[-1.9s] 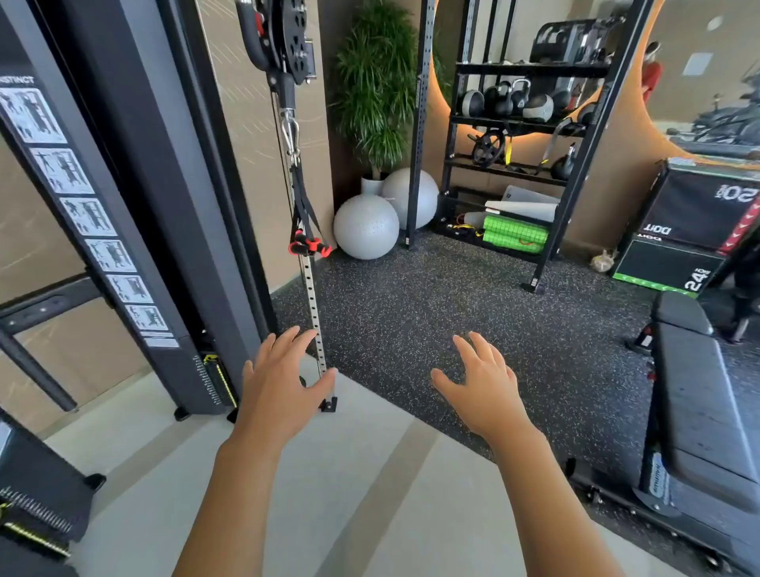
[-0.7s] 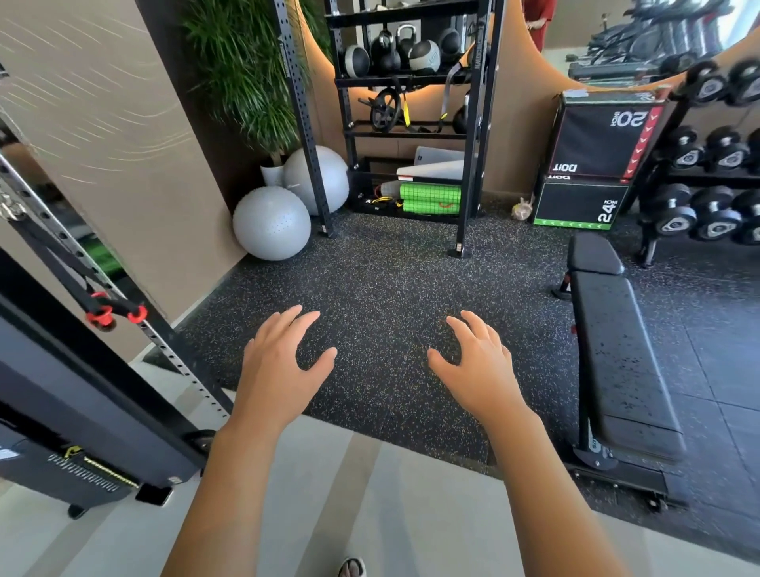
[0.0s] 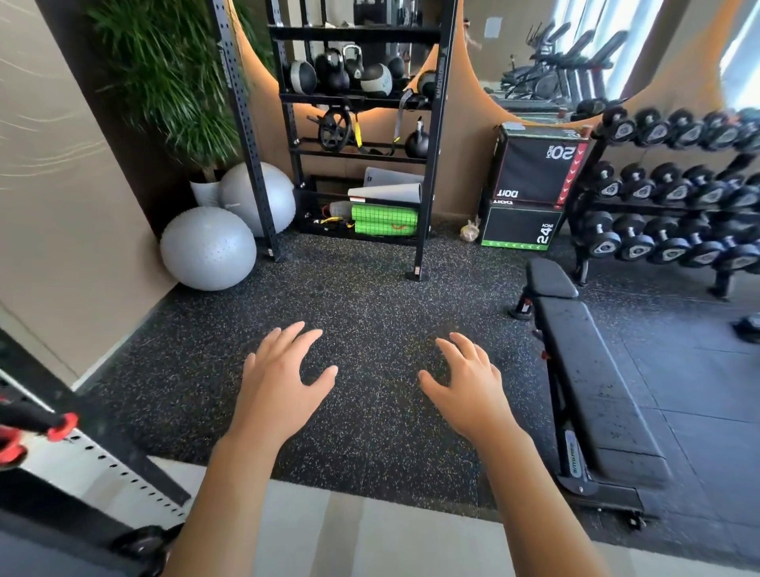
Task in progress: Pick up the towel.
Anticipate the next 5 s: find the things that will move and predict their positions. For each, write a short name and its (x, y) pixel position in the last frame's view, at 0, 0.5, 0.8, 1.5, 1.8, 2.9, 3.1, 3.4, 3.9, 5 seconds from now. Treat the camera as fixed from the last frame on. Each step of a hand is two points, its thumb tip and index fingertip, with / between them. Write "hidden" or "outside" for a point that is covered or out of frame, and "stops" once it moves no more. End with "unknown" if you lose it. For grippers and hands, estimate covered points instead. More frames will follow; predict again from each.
left hand: (333, 365)/(320, 328) (377, 313)/(366, 284) (432, 270)/(420, 247) (495, 224)/(485, 207) (485, 212)/(479, 197) (478, 167)/(474, 157) (497, 158)/(492, 147) (516, 152)/(511, 141) (519, 144)/(514, 136) (508, 126)/(501, 121)
right hand: (421, 367)/(439, 336) (444, 325)/(460, 301) (486, 284)/(498, 266) (536, 244)/(546, 233) (528, 230)/(539, 220) (513, 179)/(523, 173) (529, 172)/(540, 166) (546, 164)/(555, 158) (544, 156)/(552, 152) (528, 133)/(538, 129)

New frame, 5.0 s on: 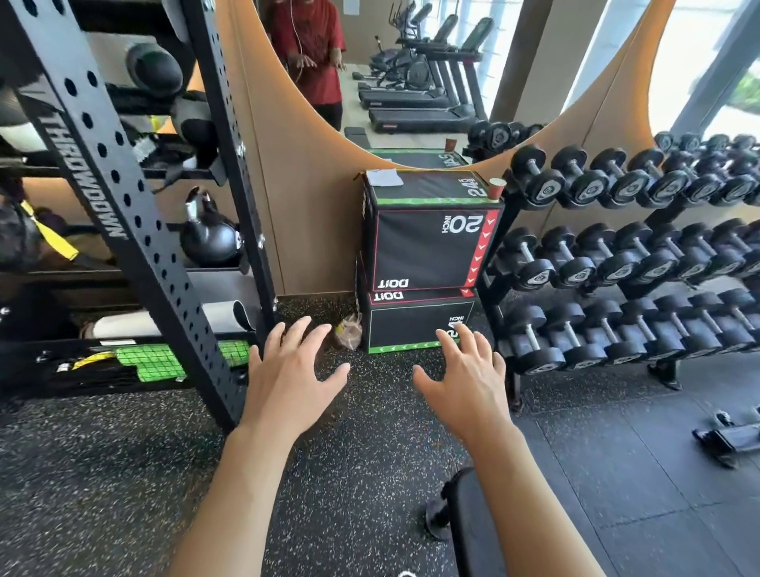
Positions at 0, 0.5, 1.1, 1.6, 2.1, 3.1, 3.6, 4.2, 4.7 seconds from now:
left hand: (348, 361)/(328, 321) (404, 278)/(387, 253) (383, 226)/(375, 209) (351, 196)/(346, 182) (372, 182)/(366, 169) (413, 156)/(409, 147) (396, 148)/(393, 142) (391, 164)/(388, 160) (389, 184)/(386, 179)
right hand: (416, 366)/(442, 329) (453, 287)/(466, 267) (427, 238)/(439, 225) (395, 210)/(407, 200) (407, 195)/(416, 187) (434, 170)/(439, 167) (412, 167)/(417, 163) (397, 169)/(398, 166) (398, 182)/(395, 181)

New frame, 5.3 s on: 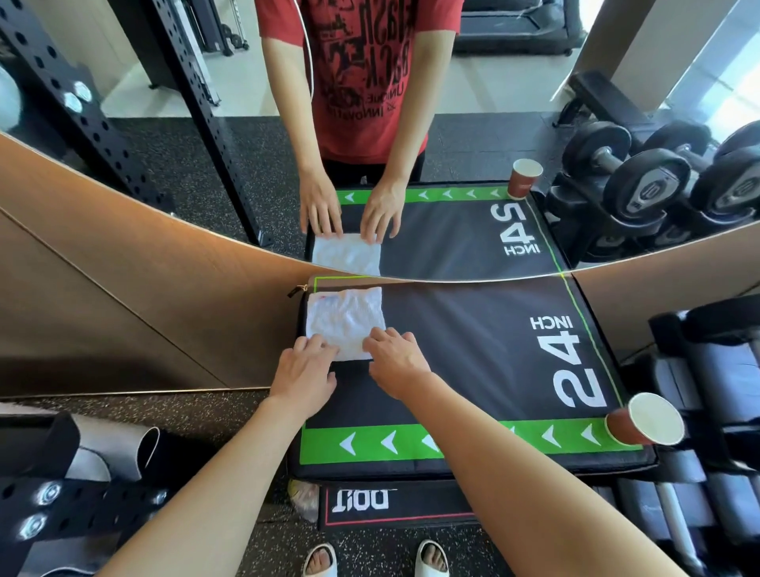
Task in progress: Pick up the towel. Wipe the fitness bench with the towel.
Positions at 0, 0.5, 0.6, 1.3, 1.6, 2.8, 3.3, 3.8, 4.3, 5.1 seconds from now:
small white towel: (344, 321) (351, 331) (364, 343) (434, 395) (426, 393) (426, 405) (457, 418) (459, 463) outside hidden
left hand: (333, 372)/(336, 348) (328, 371)/(335, 367) (337, 387)/(345, 384) (394, 447)/(405, 428) (378, 442)/(377, 417) (388, 445)/(378, 412) (410, 428)/(418, 409) (402, 426)/(419, 410) outside unknown
right hand: (374, 357)/(368, 348) (382, 366)/(377, 365) (401, 390)/(395, 390) (435, 445)/(443, 415) (409, 434)/(417, 379) (413, 407)/(420, 394) (459, 422)/(465, 413) (458, 462)/(473, 467) outside unknown

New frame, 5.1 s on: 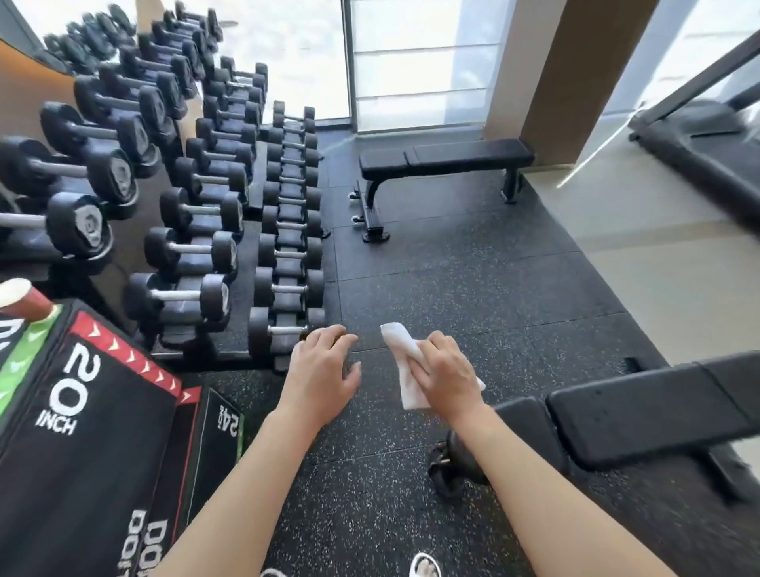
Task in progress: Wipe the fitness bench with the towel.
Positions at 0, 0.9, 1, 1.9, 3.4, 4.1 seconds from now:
small white towel: (412, 366) (574, 424) (582, 424) (658, 407) (532, 436) (495, 425)
left hand: (357, 365)/(352, 338) (528, 386)/(528, 355) (537, 386)/(537, 356) (624, 406)/(607, 377) (492, 442)/(483, 424) (461, 441)/(455, 429)
right hand: (413, 356)/(421, 357) (580, 417)/(588, 413) (590, 416)/(599, 411) (663, 398)/(669, 407) (534, 430)/(533, 425) (494, 418)/(489, 402)

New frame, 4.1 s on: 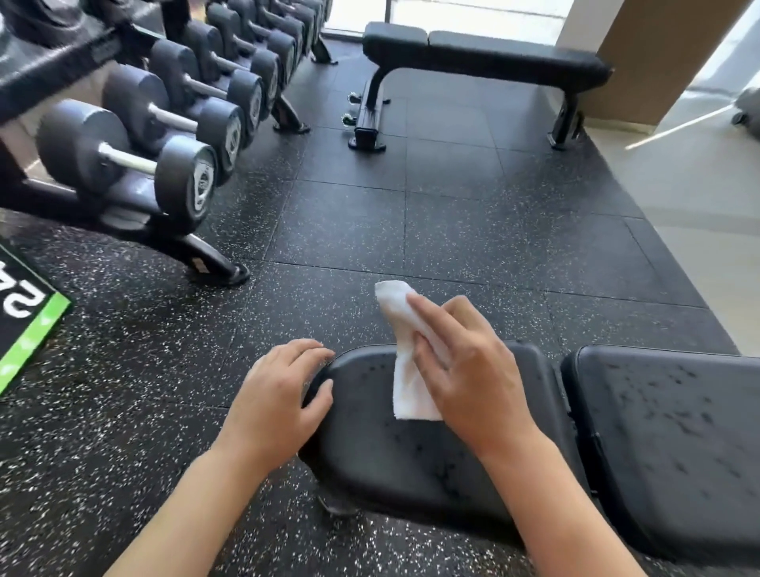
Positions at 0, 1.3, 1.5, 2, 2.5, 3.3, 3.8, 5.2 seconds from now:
small white towel: (414, 355) (331, 468) (341, 436) (321, 469) (317, 376) (319, 400) (363, 356) (379, 334)
left hand: (327, 383)/(329, 358) (288, 369)/(301, 358) (299, 366)/(314, 358) (295, 352)/(308, 345) (278, 336)/(294, 329) (278, 349)/(291, 340) (300, 367)/(314, 349) (329, 364)/(346, 358)
right hand: (418, 338)/(415, 293) (322, 460)/(322, 435) (335, 423)/(338, 404) (319, 458)/(313, 437) (307, 360)/(313, 353) (310, 384)/(319, 382) (353, 340)/(368, 348) (375, 324)/(385, 326)

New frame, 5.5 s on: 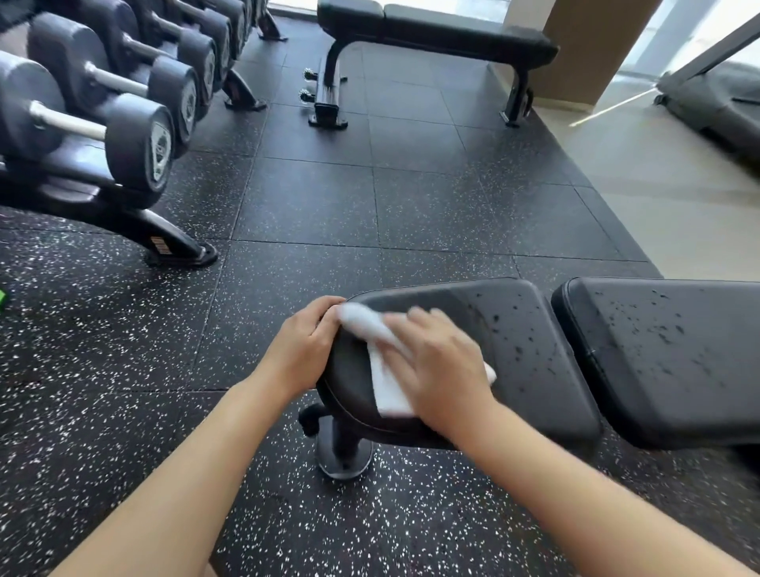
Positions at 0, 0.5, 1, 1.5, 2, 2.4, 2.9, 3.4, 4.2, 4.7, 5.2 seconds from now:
small white towel: (388, 359) (382, 280) (405, 322) (393, 414) (342, 404) (417, 298) (455, 333) (459, 402) (484, 394) (501, 326) (481, 280)
left hand: (337, 309)/(352, 307) (338, 307)/(353, 306) (337, 307)/(352, 305) (319, 308)/(334, 312) (288, 304)/(306, 298) (357, 310)/(368, 295) (392, 334)/(393, 306) (390, 334)/(396, 308) (420, 336)/(427, 317) (454, 352)/(464, 331) (448, 345)/(457, 330)
right hand: (384, 343)/(389, 331) (375, 261)/(383, 267) (400, 303)/(401, 293) (384, 405)/(382, 393) (333, 391)/(337, 383) (410, 279)/(415, 279) (445, 317)/(442, 304) (453, 387)/(449, 374) (481, 386)/(472, 367) (499, 314)/(492, 298) (478, 263)/(477, 261)

